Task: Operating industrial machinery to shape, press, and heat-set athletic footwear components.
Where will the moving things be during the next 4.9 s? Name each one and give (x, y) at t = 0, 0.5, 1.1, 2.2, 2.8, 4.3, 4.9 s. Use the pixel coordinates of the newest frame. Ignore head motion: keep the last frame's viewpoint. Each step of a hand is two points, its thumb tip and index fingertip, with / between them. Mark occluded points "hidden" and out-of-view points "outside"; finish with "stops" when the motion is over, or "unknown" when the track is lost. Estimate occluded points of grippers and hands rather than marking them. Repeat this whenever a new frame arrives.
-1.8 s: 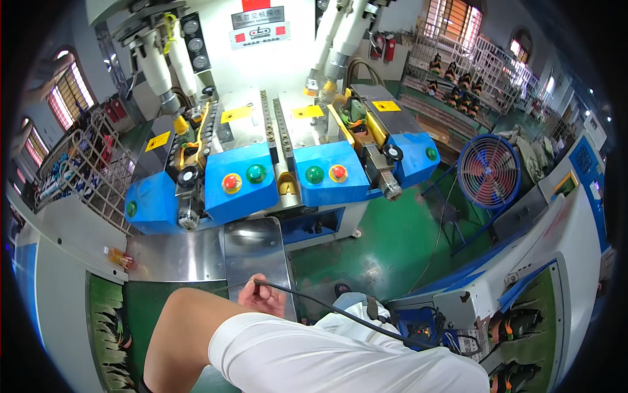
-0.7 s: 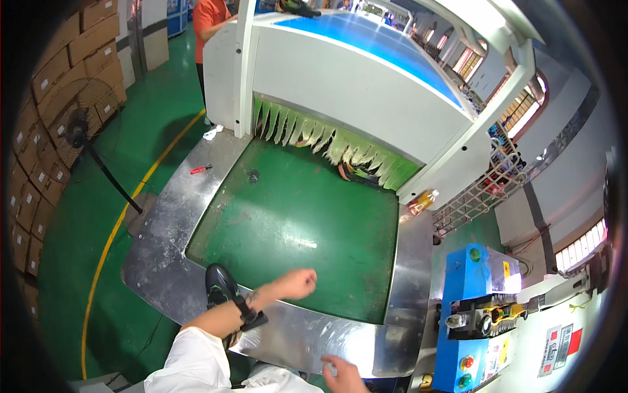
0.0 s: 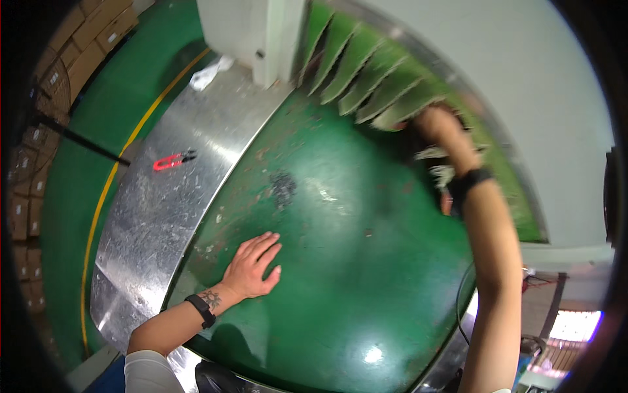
black and green sneaker: (404, 130) (358, 274) hidden hidden outside hidden hidden
left hand: (277, 269)/(278, 245) (257, 273)/(258, 252) outside outside unknown
right hand: (417, 120)/(417, 110) (384, 278)/(392, 267) outside unknown

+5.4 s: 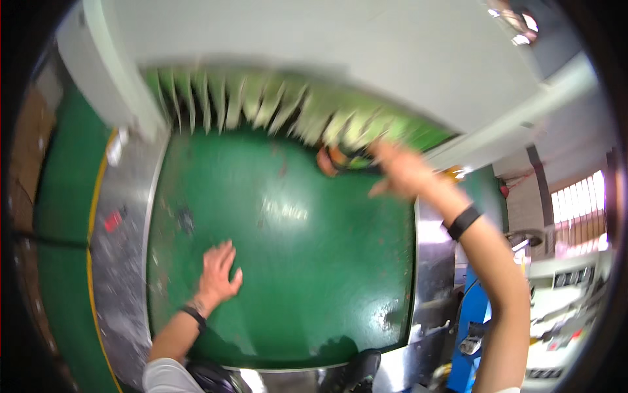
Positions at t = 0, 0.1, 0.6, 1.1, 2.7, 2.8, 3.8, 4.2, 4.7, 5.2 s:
black and green sneaker: (355, 373) (355, 373) (355, 373) (355, 373) (355, 373) (355, 373) (355, 373) (355, 373) (355, 373) (376, 369)
black and green sneaker: (348, 159) (379, 148) (404, 334) outside (506, 312) (507, 311) (529, 327) stops
black and green sneaker: (513, 317) (513, 317) (513, 317) (513, 317) (380, 280) (366, 306) (429, 361) outside (335, 378) (332, 361)
left hand: (238, 271)/(233, 249) (244, 265)/(244, 244) (278, 283)/(266, 267) outside (351, 313)/(347, 305) (344, 328)/(338, 327) (401, 389)/(403, 368) outside (322, 383)/(313, 369) (306, 385)/(310, 360)
right hand: (376, 191)/(373, 147) (381, 152)/(385, 120) (431, 349)/(439, 333) outside (519, 311)/(517, 313) (518, 309)/(516, 312) (473, 384)/(494, 372) outside/(449, 392) (404, 392)/(411, 375) (376, 384)/(386, 367)

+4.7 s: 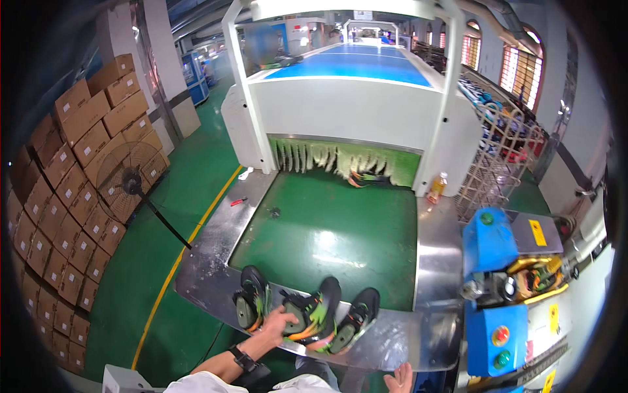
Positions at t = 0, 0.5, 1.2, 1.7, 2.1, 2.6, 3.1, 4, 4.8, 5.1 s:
black and green sneaker: (251, 300) (251, 300) (251, 300) (251, 300) (251, 300) (251, 300) (251, 300) (251, 300) (217, 244) (208, 236)
black and green sneaker: hidden hidden hidden hidden hidden hidden (537, 391) (390, 302) (263, 230) (228, 225)
black and green sneaker: (355, 320) (351, 326) outside (96, 378) hidden hidden hidden hidden hidden hidden
black and green sneaker: (309, 314) (317, 310) outside hidden hidden hidden hidden hidden hidden hidden
left hand: (299, 323)/(297, 311) (288, 328)/(299, 312) (178, 347)/outside unknown
right hand: (384, 374)/(400, 362) (346, 338)/(364, 332) (90, 357)/(101, 392) (89, 378)/(83, 381) outside (379, 317)/(390, 310) unknown

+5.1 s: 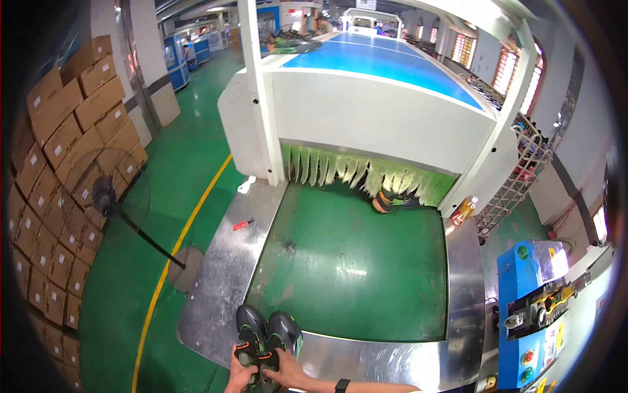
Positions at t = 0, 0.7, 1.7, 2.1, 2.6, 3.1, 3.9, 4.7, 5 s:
black and green sneaker: (548, 300) (548, 300) (548, 300) (548, 300) (548, 300) (548, 300) (553, 273) (417, 315) (458, 310)
black and green sneaker: (394, 202) (394, 202) (423, 326) (425, 346) (495, 365) (504, 386) (540, 340) (536, 305) (541, 303)
left hand: (258, 369)/(240, 343) (330, 281)/(331, 263) (370, 293)/(370, 312) (405, 352)/(421, 345) (480, 376)/(489, 354) (515, 349)/(512, 333) (536, 272)/(540, 262) (396, 322)/(397, 323) (434, 320)/(432, 308)
right hand: (267, 369)/(279, 347) (369, 255)/(375, 238) (435, 346)/(444, 330) outside/(467, 376) outside/(495, 387) outside (535, 363)/(536, 358) (541, 301)/(544, 309) (525, 332)/(537, 323)

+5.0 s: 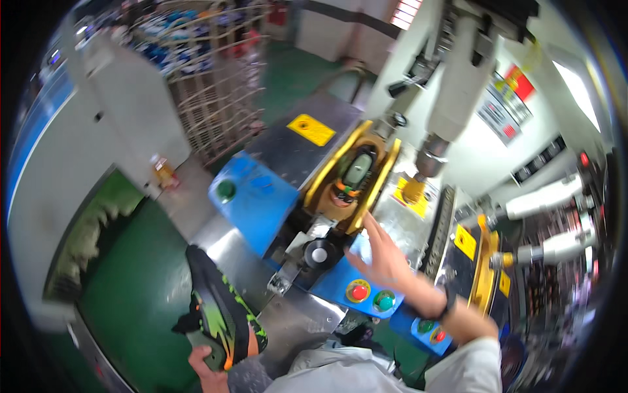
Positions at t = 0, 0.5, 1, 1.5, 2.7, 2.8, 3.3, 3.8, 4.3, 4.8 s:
black and green sneaker: hidden outside outside outside (251, 360) (248, 363) outside hidden hidden hidden
black and green sneaker: (221, 314) (270, 361) outside (227, 376) (231, 381) (229, 383) outside hidden hidden hidden
left hand: (206, 349)/(202, 329) (262, 381)/(250, 363) outside (256, 386)/(239, 383) outside/(223, 383) outside/(224, 384) outside/(219, 388) unknown
right hand: (351, 253)/(367, 220) (352, 352)/(359, 328) (311, 377)/(303, 365) outside (263, 386)/(269, 360) (265, 389)/(267, 364) outside unknown

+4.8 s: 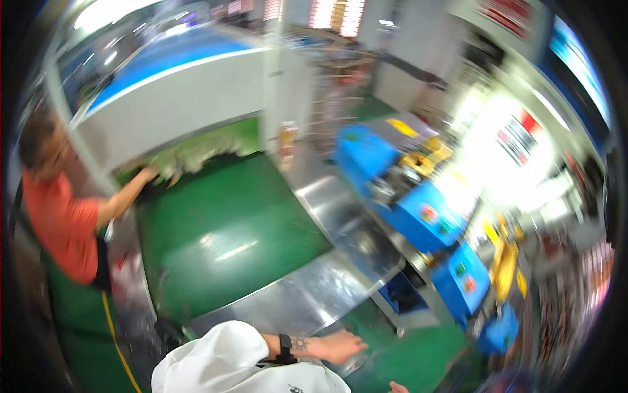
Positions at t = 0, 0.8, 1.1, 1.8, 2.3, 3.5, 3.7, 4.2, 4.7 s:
black and green sneaker: hidden hidden hidden (281, 283) (327, 273) (348, 243) (362, 238) (382, 252) (432, 258)
left hand: (347, 354)/(362, 346) (212, 277)/(202, 269) (213, 280)/(203, 273) (267, 263)/(285, 278) (304, 294)/(326, 272) (331, 240)/(351, 234) (350, 250)/(364, 240) (369, 279)/(372, 257) (404, 228)/(386, 214)
right hand: outside/(395, 385) (238, 172)/(237, 156) (233, 158)/(230, 153) (304, 288)/(297, 261) (375, 309)/(366, 286) (401, 279)/(407, 253) (385, 285)/(390, 261) (408, 300)/(417, 266) (447, 290)/(446, 275)

